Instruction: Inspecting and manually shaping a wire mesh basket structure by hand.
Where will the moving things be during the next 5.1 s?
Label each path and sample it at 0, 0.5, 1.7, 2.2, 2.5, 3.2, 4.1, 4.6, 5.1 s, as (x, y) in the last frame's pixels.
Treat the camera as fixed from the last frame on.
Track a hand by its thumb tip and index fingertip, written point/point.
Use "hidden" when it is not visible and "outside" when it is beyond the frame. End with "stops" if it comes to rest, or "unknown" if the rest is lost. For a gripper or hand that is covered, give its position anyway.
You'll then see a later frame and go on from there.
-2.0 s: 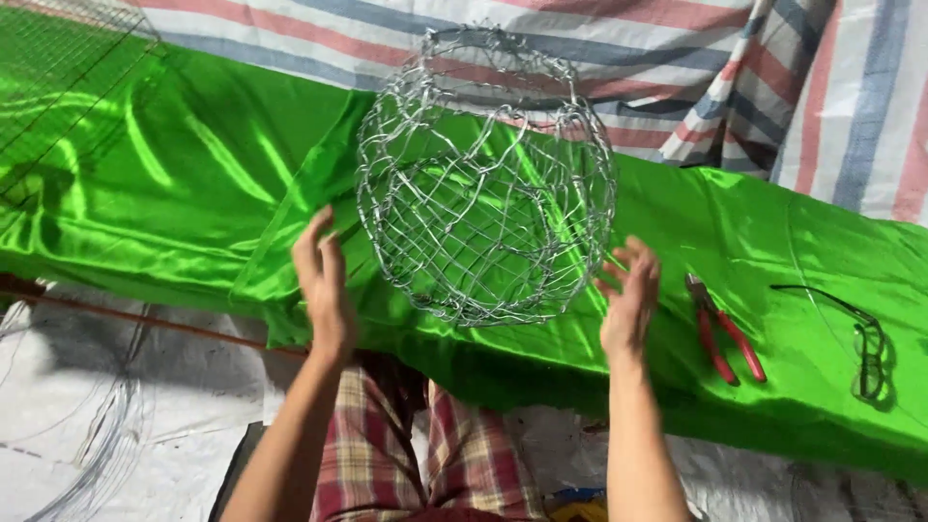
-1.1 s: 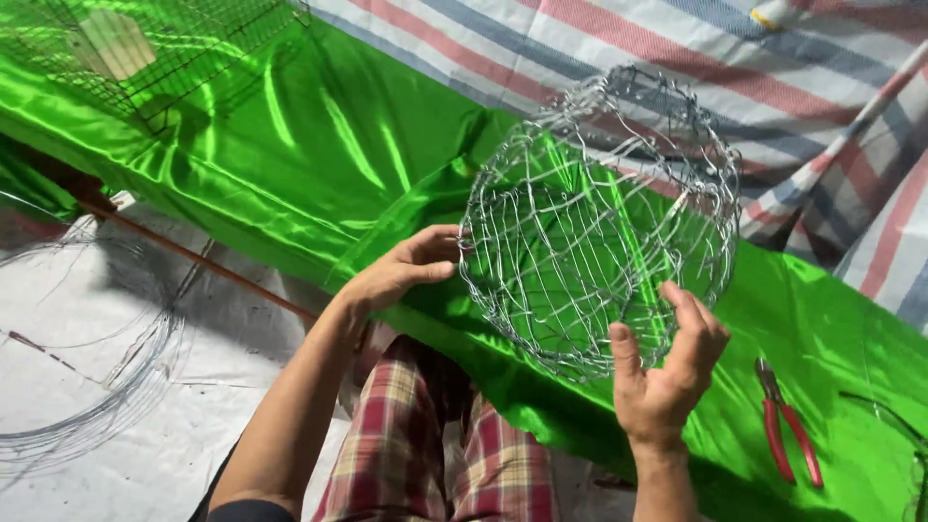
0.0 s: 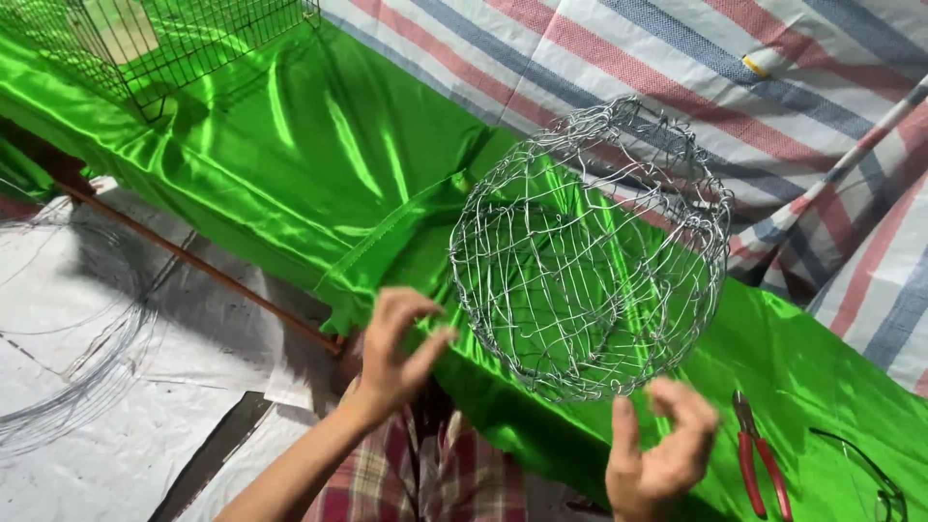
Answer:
silver wire mesh basket: (590, 249) (581, 232) (595, 250) (608, 240) (606, 240) (606, 249) (644, 320) (716, 339) (646, 357)
green satin cloth: (493, 283) (493, 283) (493, 283) (493, 283) (493, 283) (493, 283) (475, 263) (454, 260) (483, 290)
left hand: (454, 326)/(441, 311) (518, 368)/(492, 338) (474, 198)/(489, 207) (491, 358)/(493, 324) (503, 362)/(480, 332) (455, 246)/(451, 216) (404, 223)/(391, 207) (268, 251)/(252, 246) (463, 172)/(461, 171)
right hand: (623, 398)/(656, 388) (539, 384)/(553, 379) (674, 398)/(685, 360) (536, 399)/(567, 380) (533, 384)/(560, 387) (710, 386)/(715, 361) (741, 409)/(725, 390) (812, 446)/(750, 439) (724, 470)/(709, 463)

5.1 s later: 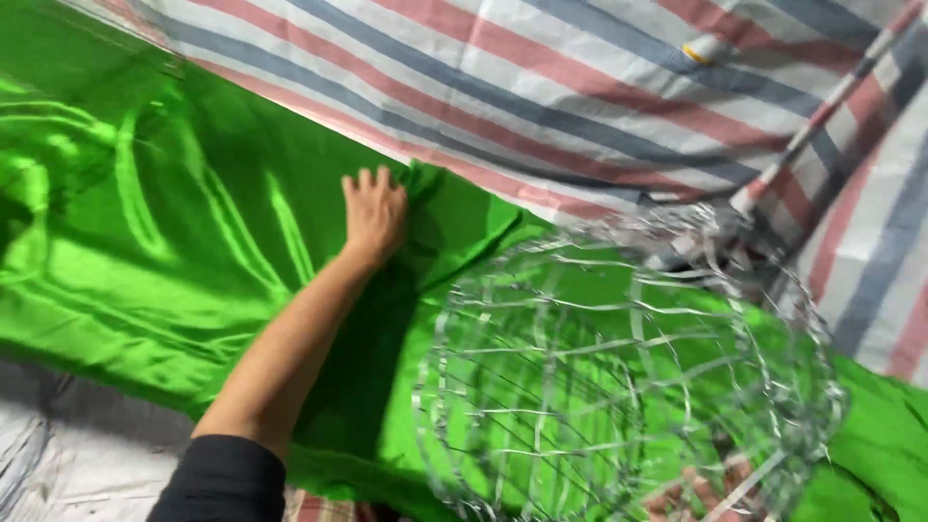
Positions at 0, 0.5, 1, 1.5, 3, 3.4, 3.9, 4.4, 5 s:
silver wire mesh basket: (626, 370) (575, 341) (554, 328) (558, 321) (556, 330) (548, 306) (576, 315) (559, 349) (563, 348)
green satin cloth: (442, 326) (446, 367) stops
left hand: (393, 200)/(390, 200) (364, 306)/(358, 287) (487, 507)/(473, 473) (505, 493)/(469, 482) (504, 516)/(457, 462) (494, 465)/(455, 449) (437, 430)/(382, 372) (364, 328)/(396, 294) (385, 312)/(412, 296)
right hand: (720, 474)/(704, 466) (685, 466)/(706, 413) (520, 513)/(552, 480) (529, 484)/(547, 484) (501, 510)/(529, 501) (500, 474)/(534, 481) (653, 489)/(684, 464) (702, 436)/(673, 372) (716, 416)/(723, 290)

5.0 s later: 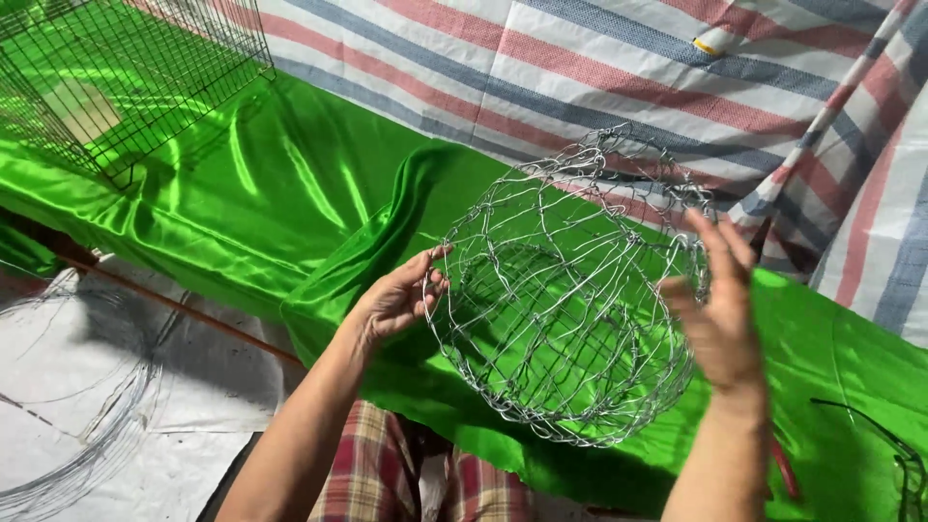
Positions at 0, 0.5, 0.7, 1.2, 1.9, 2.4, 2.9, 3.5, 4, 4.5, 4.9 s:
silver wire mesh basket: (568, 287) (564, 281) (564, 284) (561, 286) (554, 275) (559, 272) (560, 235) (558, 236) (561, 234) (558, 228) (566, 234)
left hand: (423, 256)/(445, 248) (419, 263)/(445, 243) (424, 269)/(447, 247) (411, 210)/(419, 205) (476, 202)/(485, 213) (417, 214)/(438, 230) (414, 221)/(408, 227) (511, 376)/(480, 315) (519, 378)/(476, 329) (560, 382)/(554, 364) (555, 408)/(545, 373)
right hand: (670, 283)/(689, 212) (659, 258)/(674, 221) (658, 265)/(674, 230) (654, 267)/(673, 233) (646, 249)/(666, 215) (719, 340)/(676, 310) (624, 393)/(661, 377) (537, 389)/(567, 384) (602, 400)/(643, 385) (571, 386)/(600, 382) (574, 395)/(598, 374)

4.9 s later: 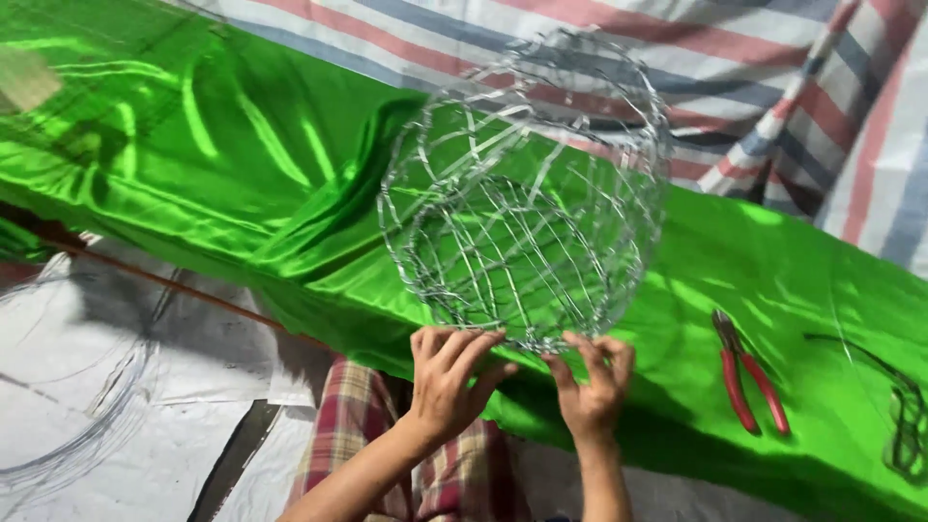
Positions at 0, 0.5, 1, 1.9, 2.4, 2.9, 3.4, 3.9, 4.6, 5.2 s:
silver wire mesh basket: (525, 191) (534, 220) (532, 173) (523, 212) (530, 221) (530, 221) (529, 223) (533, 225) (539, 217) (521, 189)
left hand: (513, 365)/(501, 330) (408, 356)/(397, 336) (391, 227)/(378, 227) (466, 344)/(419, 314) (507, 284)/(491, 216) (586, 25)/(573, 46) (549, 86)/(542, 107) (565, 92)/(556, 93) (630, 50)/(587, 75) (608, 53)/(597, 39)
right hand: (543, 356)/(566, 335) (609, 299)/(657, 253) (619, 246)/(598, 275) (486, 361)/(517, 360) (640, 286)/(654, 253) (667, 106)/(658, 91) (575, 63)/(566, 67) (600, 90)/(597, 78) (670, 112)/(660, 93) (587, 330)/(601, 314)

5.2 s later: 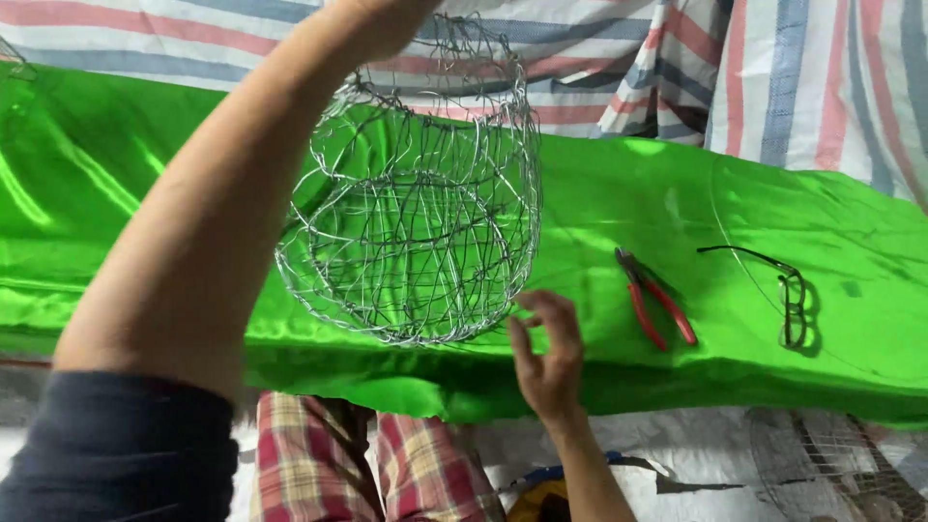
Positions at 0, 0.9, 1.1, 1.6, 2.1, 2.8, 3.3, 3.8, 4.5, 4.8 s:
silver wire mesh basket: (410, 188) (405, 217) (405, 217) (443, 180) (437, 231) (415, 230) (402, 225) (409, 223) (429, 221) (428, 219)
left hand: (462, 26)/(449, 12) (295, 273)/(265, 224) (275, 189)/(266, 151) (261, 133)/(305, 127) (232, 186)/(261, 163) (257, 253)/(272, 219) (251, 238)/(265, 215) (247, 256)/(264, 233) (325, 323)/(334, 286) (338, 328)/(331, 293)
right hand: (510, 316)/(520, 297) (550, 311)/(566, 279) (569, 266)/(575, 239) (549, 279)/(570, 240) (600, 287)/(605, 248) (482, 63)/(472, 46) (459, 66)/(451, 53) (493, 64)/(482, 37) (538, 110)/(554, 81) (536, 117)/(555, 83)

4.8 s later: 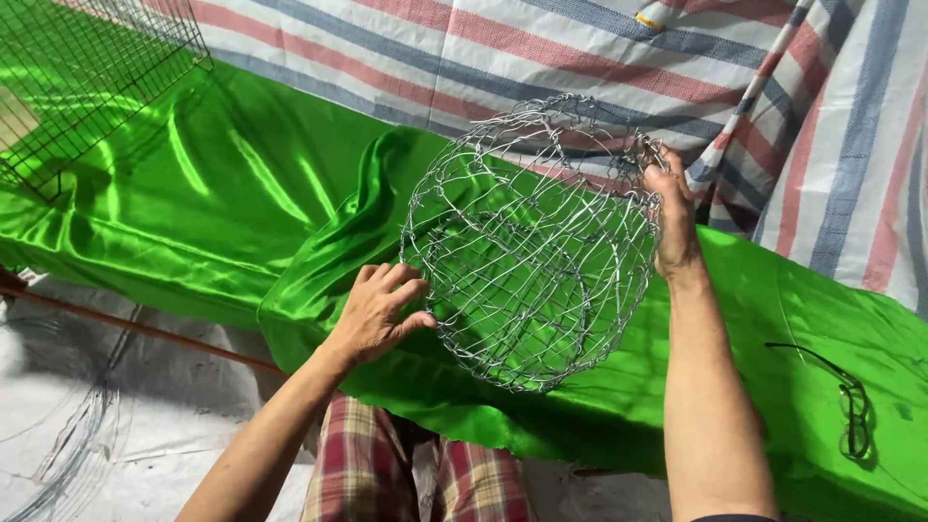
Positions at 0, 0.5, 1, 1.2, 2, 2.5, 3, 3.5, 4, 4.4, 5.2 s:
silver wire mesh basket: (531, 242) (532, 234) (532, 235) (531, 241) (527, 254) (532, 242) (547, 224) (543, 221) (542, 226) stops
left hand: (439, 325)/(429, 293) (447, 317)/(419, 297) (450, 287)/(425, 298) (451, 285)/(429, 297) (428, 288)/(441, 283) (414, 280)/(416, 260) (486, 359)/(458, 305) (506, 345)/(457, 338) (500, 358)/(453, 330) (492, 345)/(448, 333) (448, 308)/(442, 301)
right hand: (649, 171)/(657, 147) (647, 165)/(653, 139) (652, 169)/(664, 143) (650, 170)/(661, 145) (655, 182)/(656, 160) (692, 198)/(676, 172) (576, 370)/(588, 351) (523, 356)/(548, 357) (519, 356)/(548, 370) (519, 362)/(542, 361) (523, 363)/(544, 355)

